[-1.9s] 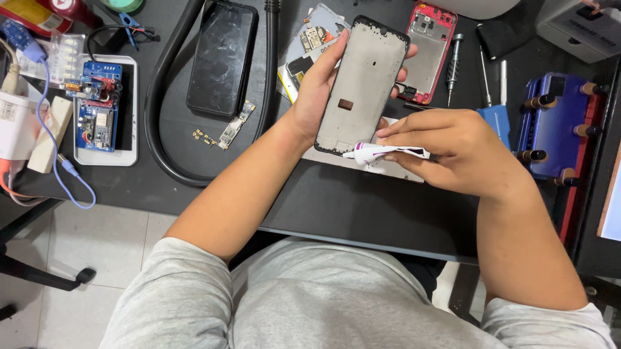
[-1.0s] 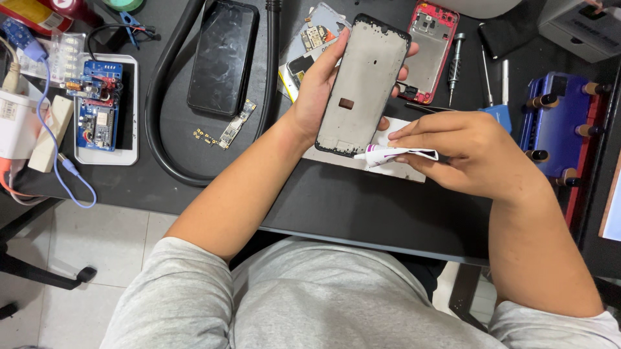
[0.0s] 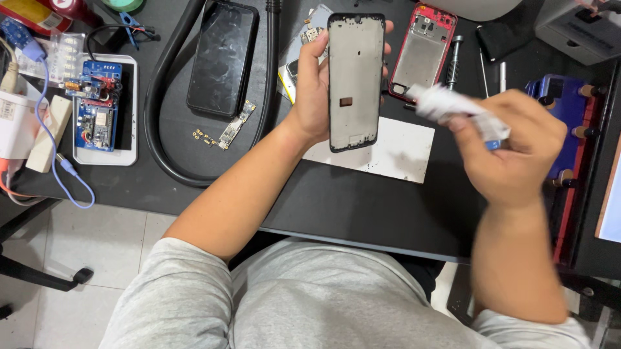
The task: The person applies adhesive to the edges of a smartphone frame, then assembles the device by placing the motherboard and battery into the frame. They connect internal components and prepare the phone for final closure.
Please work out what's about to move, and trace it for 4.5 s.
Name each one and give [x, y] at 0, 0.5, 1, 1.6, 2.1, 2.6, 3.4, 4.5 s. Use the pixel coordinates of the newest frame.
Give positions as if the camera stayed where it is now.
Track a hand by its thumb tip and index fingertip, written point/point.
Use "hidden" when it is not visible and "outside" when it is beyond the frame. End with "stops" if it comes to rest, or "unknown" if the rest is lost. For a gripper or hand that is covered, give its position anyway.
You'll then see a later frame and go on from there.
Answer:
phone frame with gray plate and black rim: [355, 82] [328, 102] [289, 75] [279, 78] [275, 76] [283, 77] [268, 69] [252, 66]
white and purple glue tube: [456, 109] [392, 84] [335, 49] [324, 52] [325, 53] [327, 51] [311, 46] [289, 51]
left hand: [322, 31]/[389, 25] [290, 41]/[360, 52] [252, 9]/[323, 27] [242, 13]/[311, 31] [241, 10]/[311, 30] [249, 19]/[310, 34] [229, 30]/[283, 14] [213, 40]/[268, 13]
right hand: [452, 113]/[462, 102] [389, 92]/[395, 90] [334, 53]/[344, 38] [323, 55]/[331, 41] [325, 58]/[330, 45] [324, 54]/[332, 40] [309, 50]/[314, 38] [289, 54]/[297, 40]

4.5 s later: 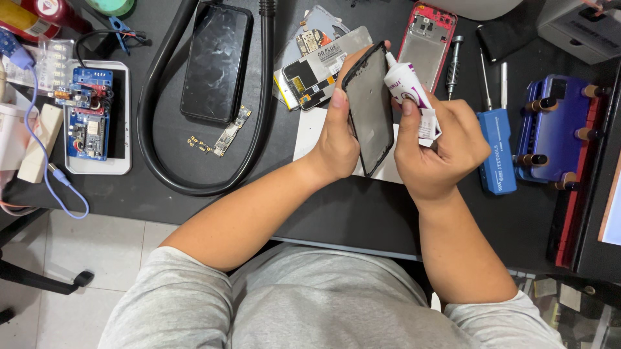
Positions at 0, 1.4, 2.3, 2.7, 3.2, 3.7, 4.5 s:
phone frame with gray plate and black rim: [370, 109] [375, 104] [365, 93] [358, 89] [353, 82] [350, 79] [366, 83]
white and purple glue tube: [410, 94] [416, 104] [409, 105] [406, 106] [406, 109] [424, 106] [426, 110]
left hand: [341, 89]/[383, 55] [343, 87]/[377, 50] [322, 71]/[370, 36] [313, 61]/[362, 30] [306, 57]/[351, 24] [295, 47]/[348, 17] [315, 53]/[365, 20]
right hand: [409, 96]/[422, 85] [415, 108]/[430, 95] [408, 110]/[421, 95] [405, 111]/[417, 96] [405, 113]/[414, 100] [424, 110]/[439, 98] [426, 115]/[441, 100]

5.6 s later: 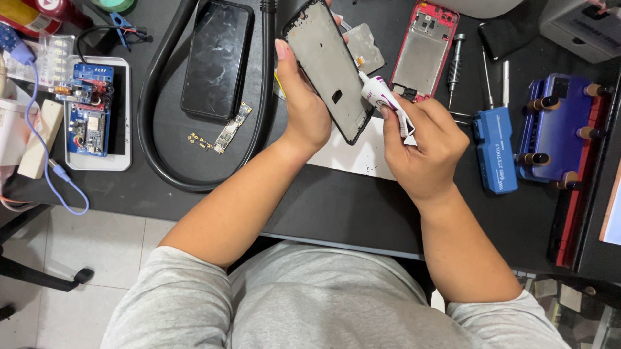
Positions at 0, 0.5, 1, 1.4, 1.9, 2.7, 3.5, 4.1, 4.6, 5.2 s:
phone frame with gray plate and black rim: [328, 72] [330, 70] [326, 66] [330, 67] [333, 67] [338, 66] [333, 63] [329, 61] stops
white and purple glue tube: [386, 103] [394, 106] [393, 106] [400, 109] [410, 112] [418, 113] [417, 113] [418, 112] [419, 114] [423, 116]
left hand: [278, 45]/[326, 14] [280, 46]/[333, 24] [274, 43]/[330, 21] [279, 44]/[335, 23] [281, 46]/[335, 22] [285, 44]/[342, 20] [278, 44]/[336, 22] [272, 44]/[329, 16] stops
right hand: [387, 107]/[394, 92] [393, 108]/[401, 95] [393, 108]/[399, 96] [401, 113]/[407, 101] [410, 116]/[418, 105] [417, 116]/[425, 104] [416, 116]/[424, 104] [417, 116]/[423, 106] [419, 116]/[426, 105] [421, 119]/[429, 108]

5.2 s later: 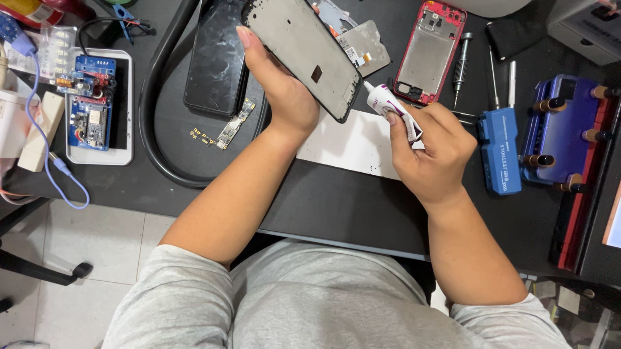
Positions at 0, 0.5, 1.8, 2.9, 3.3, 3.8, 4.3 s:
phone frame with gray plate and black rim: [303, 51] [309, 57] [327, 75] [331, 88] [336, 91] [357, 144] [352, 137]
white and purple glue tube: [393, 109] [421, 113] [432, 67] [357, 18] [360, 21] [404, 112] [402, 101]
left hand: [241, 36]/[301, 10] [239, 25]/[317, 13] [284, 16]/[357, 24] [294, 31]/[366, 39] [303, 35]/[370, 36] [374, 104]/[401, 129] [367, 95]/[399, 118]
right hand: [391, 112]/[398, 101] [419, 113]/[430, 105] [455, 81]/[438, 66] [359, 103]/[364, 96] [377, 98]/[376, 88] [457, 68]/[457, 62] [451, 71]/[452, 66]

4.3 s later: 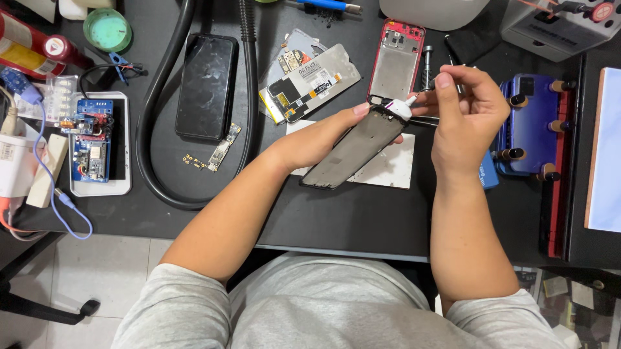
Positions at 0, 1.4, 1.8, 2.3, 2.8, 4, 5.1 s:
phone frame with gray plate and black rim: [354, 147] [355, 148] [356, 148] [354, 146] [356, 148] [319, 94] [261, 62]
white and purple glue tube: [399, 109] [400, 108] [402, 108] [399, 110] [405, 111] [462, 52] outside
small black glue cap: [435, 83] [435, 85] [433, 86] [411, 95] [412, 99] [511, 48] [454, 1]
phone display panel with silver back and black front: [313, 82] [313, 82] [313, 82] [313, 82] [313, 82] [313, 82] [330, 78]
left hand: [365, 106]/[398, 125] [367, 104]/[401, 122] [368, 106]/[400, 128] [356, 98]/[399, 122] [355, 94]/[401, 119] [276, 47]/[341, 43] [198, 29]/outside
right hand: [443, 76]/[443, 71] [445, 77]/[446, 72] [440, 78]/[440, 76] [420, 91]/[406, 92] [423, 95]/[410, 92] [482, 49]/[502, 34] [344, 101]/[330, 65]

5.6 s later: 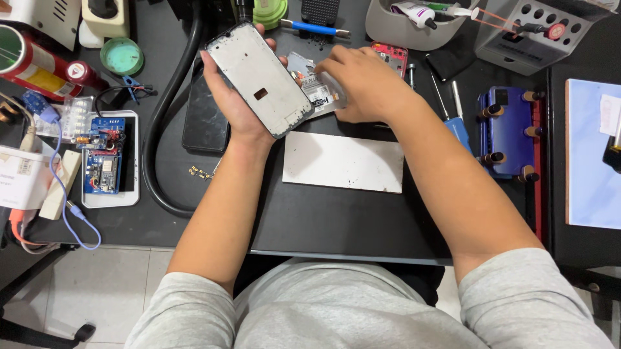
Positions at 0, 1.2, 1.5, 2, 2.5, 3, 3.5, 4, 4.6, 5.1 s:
phone frame with gray plate and black rim: [259, 80] [318, 101] [321, 99] [323, 97] [347, 112] [351, 116] [351, 116] [353, 116] [354, 116] [348, 113]
phone display panel with silver back and black front: [323, 93] [394, 87] [360, 98] [348, 106] [359, 105] [357, 116] [358, 116] [359, 117] [359, 116] [349, 112]
left hand: [200, 50]/[258, 22] [292, 61]/[311, 43] [299, 68]/[310, 46] [303, 72]/[308, 42] [343, 104]/[339, 57] [342, 121]/[345, 70] [341, 128]/[342, 72] [343, 130]/[344, 77] [343, 127]/[346, 70] [315, 86]/[341, 68]
right hand: [337, 110]/[312, 68] [401, 96]/[396, 61] [360, 119]/[367, 81] [347, 129]/[361, 82] [357, 127]/[359, 93] [350, 142]/[354, 105] [349, 144]/[353, 106] [357, 144]/[353, 104] [349, 151]/[351, 105] [363, 132]/[391, 87]

